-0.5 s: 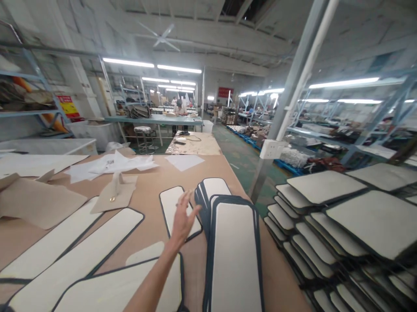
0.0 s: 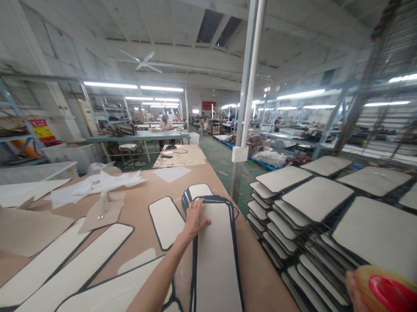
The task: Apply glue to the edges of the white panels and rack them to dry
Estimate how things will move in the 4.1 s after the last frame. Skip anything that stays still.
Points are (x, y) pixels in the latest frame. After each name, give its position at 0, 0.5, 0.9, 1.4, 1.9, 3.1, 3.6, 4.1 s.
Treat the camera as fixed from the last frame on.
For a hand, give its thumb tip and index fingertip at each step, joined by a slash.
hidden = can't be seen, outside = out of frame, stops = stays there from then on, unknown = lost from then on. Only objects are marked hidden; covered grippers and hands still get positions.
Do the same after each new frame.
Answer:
white panel with dark trim: (216, 256) (251, 295) outside hidden hidden outside outside outside
left hand: (207, 220)/(205, 201) (231, 255)/(228, 247) outside unknown

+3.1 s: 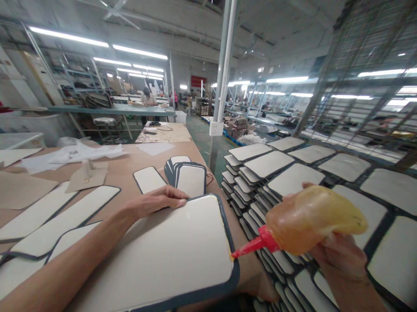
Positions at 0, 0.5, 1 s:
amber glue squeeze bottle with red nozzle: (311, 220) (324, 224) hidden
white panel with dark trim: (156, 256) (165, 245) (173, 238)
left hand: (187, 204)/(188, 213) (183, 197)/(187, 202) (187, 196)/(191, 197)
right hand: (320, 229)/(312, 193) (322, 232)/(335, 206) unknown

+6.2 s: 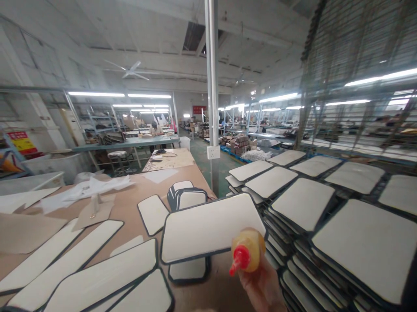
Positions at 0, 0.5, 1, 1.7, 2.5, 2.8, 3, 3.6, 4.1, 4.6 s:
amber glue squeeze bottle with red nozzle: (248, 250) (239, 258) (284, 216) (282, 223) (296, 240) (299, 244) (308, 250) (319, 252) (308, 252) (297, 255)
white panel with dark trim: (210, 228) (200, 239) (158, 274) (132, 292) (131, 284) (133, 285) (142, 281) (163, 269) (171, 268) (178, 266)
right hand: (258, 246)/(249, 238) (252, 258)/(241, 252) (290, 212)/(287, 200) (289, 229)/(285, 206) (300, 249)/(291, 214) (301, 250)/(298, 212) (307, 254)/(317, 223) (316, 257)/(333, 235) (305, 254)/(322, 230) (296, 259)/(310, 233)

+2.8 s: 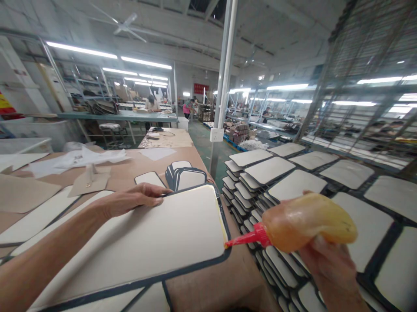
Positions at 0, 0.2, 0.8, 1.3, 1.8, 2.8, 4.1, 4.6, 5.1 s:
amber glue squeeze bottle with red nozzle: (305, 223) (311, 228) (319, 231) (309, 230) (299, 232) (296, 236) (282, 186) (265, 238) (256, 233)
white panel with dark trim: (143, 245) (151, 243) (169, 235) (177, 235) (182, 233) (198, 218) (212, 220) (210, 211) (208, 213)
left hand: (167, 202)/(178, 198) (166, 203)/(177, 196) (177, 202)/(183, 195) (183, 201)/(187, 193) (187, 196)/(188, 185) (198, 179)/(200, 177) (208, 183)/(211, 180) (206, 188)/(207, 177) (201, 196)/(207, 179)
right hand: (309, 227)/(306, 196) (311, 231)/(322, 207) (318, 234)/(335, 218) (308, 232)/(325, 213) (299, 235)/(314, 215) (294, 241)/(303, 220) (282, 188)/(297, 176) (273, 241)/(286, 218) (261, 235)/(272, 209)

